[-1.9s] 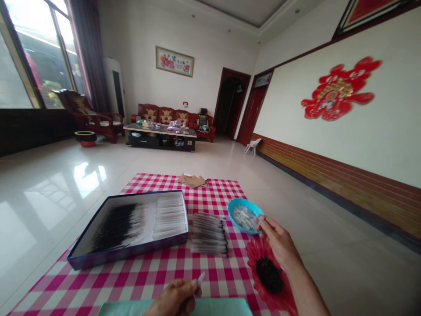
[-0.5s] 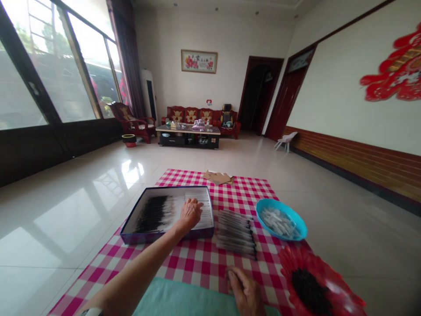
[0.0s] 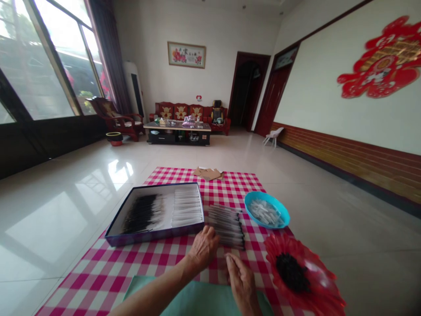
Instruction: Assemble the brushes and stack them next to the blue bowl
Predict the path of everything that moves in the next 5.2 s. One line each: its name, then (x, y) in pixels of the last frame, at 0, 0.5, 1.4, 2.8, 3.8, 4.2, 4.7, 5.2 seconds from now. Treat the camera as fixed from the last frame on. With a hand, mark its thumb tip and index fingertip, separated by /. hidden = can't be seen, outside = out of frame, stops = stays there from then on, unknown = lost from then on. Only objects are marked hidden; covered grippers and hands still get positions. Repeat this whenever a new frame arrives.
translucent brush tube: hidden (217, 248) (202, 259) (203, 262) (198, 264) (196, 250) stops
left hand: (217, 243)/(217, 245) (211, 244)/(214, 247) (219, 262)/(219, 268) (217, 261)/(217, 268) (217, 257)/(217, 260) (208, 248)/(213, 247) (209, 248)/(213, 246) (210, 251)/(216, 249)
right hand: (229, 258)/(225, 255) (233, 254)/(231, 249) (226, 258)/(223, 263) (227, 259)/(224, 258) (236, 254)/(234, 249) (253, 222)/(250, 220) (278, 242)/(274, 238) (218, 248)/(215, 247)

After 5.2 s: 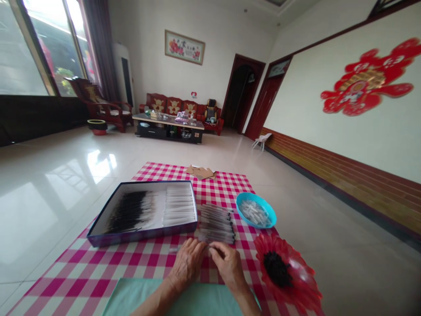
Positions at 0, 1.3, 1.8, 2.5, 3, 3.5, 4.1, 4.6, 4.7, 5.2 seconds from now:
translucent brush tube: (191, 248) (144, 217) (114, 201) (200, 257) (205, 243) (217, 253) (219, 246) (218, 246) (218, 246) hidden
left hand: (203, 251)/(208, 249) (166, 217)/(166, 222) (137, 199)/(135, 205) (200, 226)/(208, 238) (194, 236)/(192, 220) (209, 261)/(213, 256) (200, 258)/(197, 271) (196, 259)/(196, 265) (195, 259)/(196, 264) (190, 235)/(194, 233)
right hand: (211, 248)/(208, 246) (229, 253)/(226, 245) unknown

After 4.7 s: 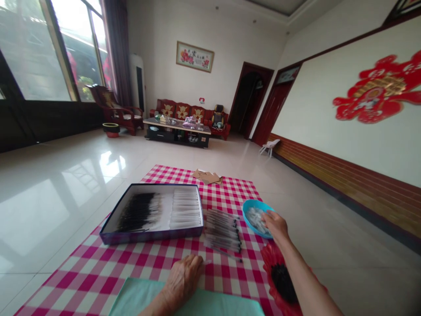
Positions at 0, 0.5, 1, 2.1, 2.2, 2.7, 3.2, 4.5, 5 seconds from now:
translucent brush tube: hidden hidden (187, 203) (216, 259) (216, 259) (217, 260) (210, 262) (206, 262) (205, 263)
left hand: (200, 265)/(200, 270) (195, 240)/(199, 238) (193, 206)/(195, 204) (219, 266)/(220, 265) (217, 264)/(218, 265) (214, 262)/(218, 258) (217, 265)/(217, 268) stops
right hand: (261, 212)/(261, 209) (225, 263)/(223, 256) (228, 262)/(225, 255) (225, 265)/(221, 259) (226, 264)/(223, 257) (229, 262)/(226, 260) (227, 263)/(224, 261) (227, 263)/(224, 260) (231, 264)/(227, 264)

